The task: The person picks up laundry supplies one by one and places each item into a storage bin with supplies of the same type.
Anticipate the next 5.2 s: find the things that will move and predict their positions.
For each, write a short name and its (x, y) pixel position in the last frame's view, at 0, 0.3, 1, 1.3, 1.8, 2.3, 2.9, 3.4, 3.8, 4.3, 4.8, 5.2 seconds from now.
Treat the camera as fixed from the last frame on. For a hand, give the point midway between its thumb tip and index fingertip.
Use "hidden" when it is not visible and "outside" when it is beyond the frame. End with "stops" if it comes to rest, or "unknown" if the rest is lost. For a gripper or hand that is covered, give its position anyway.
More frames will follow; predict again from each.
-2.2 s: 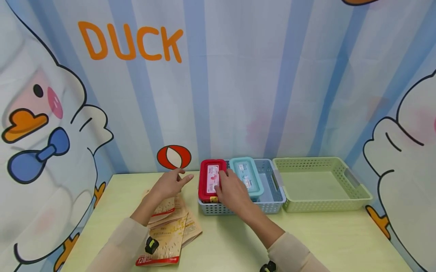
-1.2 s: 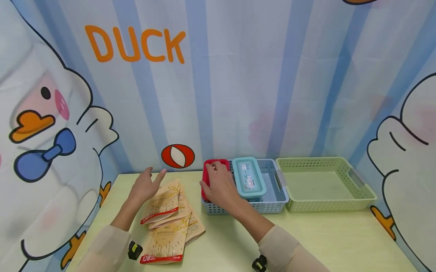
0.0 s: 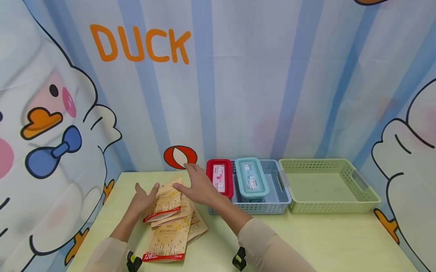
yellow laundry pouch with red stripe: (165, 201) (165, 201) (165, 201) (165, 201) (166, 200) (166, 199) (166, 192) (168, 183) (171, 178) (184, 167) (191, 163) (194, 159)
left hand: (152, 181) (154, 182) (157, 182) (156, 183) (156, 197) unknown
right hand: (182, 172) (179, 173) (178, 183) (179, 187) (183, 190) (182, 195) (182, 188) (183, 181) (188, 176) (199, 168) (207, 165) (211, 161)

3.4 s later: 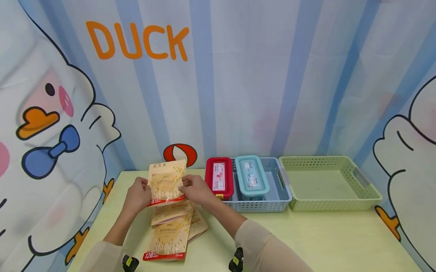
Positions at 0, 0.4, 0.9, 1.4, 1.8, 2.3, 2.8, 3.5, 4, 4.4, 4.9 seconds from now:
yellow laundry pouch with red stripe: (168, 182) (171, 177) (184, 166) (191, 162) (194, 158) (199, 150) (213, 149) (228, 152) (238, 151) (246, 151) (257, 148)
left hand: (153, 180) (157, 174) (167, 164) (175, 162) (178, 160) (183, 155) (196, 154) (209, 154) (220, 152) (228, 154) (240, 153)
right hand: (183, 180) (188, 175) (199, 167) (206, 164) (211, 160) (219, 153) (230, 154) (243, 155) (251, 154) (259, 153) (270, 149)

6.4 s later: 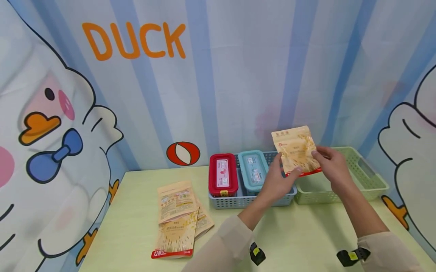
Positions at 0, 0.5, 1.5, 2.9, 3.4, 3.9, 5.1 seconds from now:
yellow laundry pouch with red stripe: (296, 151) (306, 159) (314, 167) (314, 176) (312, 176) (312, 177) (310, 183)
left hand: (284, 157) (296, 163) (305, 165) unknown
right hand: (306, 147) (315, 154) (322, 159) (320, 167) (319, 167) (315, 166) (289, 153)

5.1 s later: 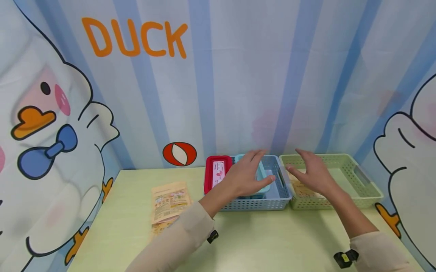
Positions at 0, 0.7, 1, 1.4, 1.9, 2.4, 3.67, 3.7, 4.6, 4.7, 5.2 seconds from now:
left hand: (266, 162) (247, 162) (238, 164) (227, 164) (204, 163) (179, 167) (159, 190) (159, 191) (163, 195) (163, 196) (160, 198)
right hand: (285, 157) (277, 158) (272, 160) (261, 161) (251, 163) (233, 163) (178, 182) (178, 183) (179, 193) stops

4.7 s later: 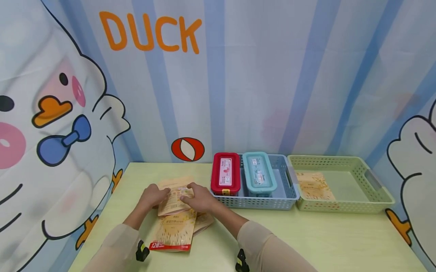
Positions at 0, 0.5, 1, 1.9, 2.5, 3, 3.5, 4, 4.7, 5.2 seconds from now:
yellow laundry pouch with printed instructions: (175, 196) (174, 196) (173, 198) (173, 194) (175, 185) (181, 179) (186, 172) (193, 163) (209, 156) (223, 150)
left hand: (170, 190) (167, 192) (163, 194) (162, 185) (162, 175) (167, 170) (170, 163) (177, 157) (190, 151) (201, 146)
right hand: (186, 188) (186, 185) (188, 185) (187, 182) (190, 175) (195, 167) (200, 162) (206, 156) (221, 150) (235, 147)

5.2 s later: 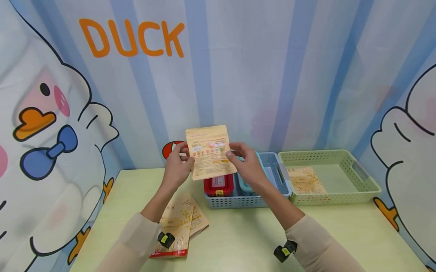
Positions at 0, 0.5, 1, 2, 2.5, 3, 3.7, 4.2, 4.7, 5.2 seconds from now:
yellow laundry pouch with printed instructions: (210, 152) (218, 149) (226, 145) (243, 141) (255, 144) (269, 150) (286, 147) (297, 155) (301, 165) (304, 171)
left hand: (192, 149) (199, 145) (207, 144) (229, 143) (242, 143) (254, 146) (268, 141) (279, 145) (284, 155) (287, 158)
right hand: (226, 148) (235, 147) (241, 143) (257, 139) (268, 139) (280, 143) (298, 139) (307, 145) (311, 153) (316, 159)

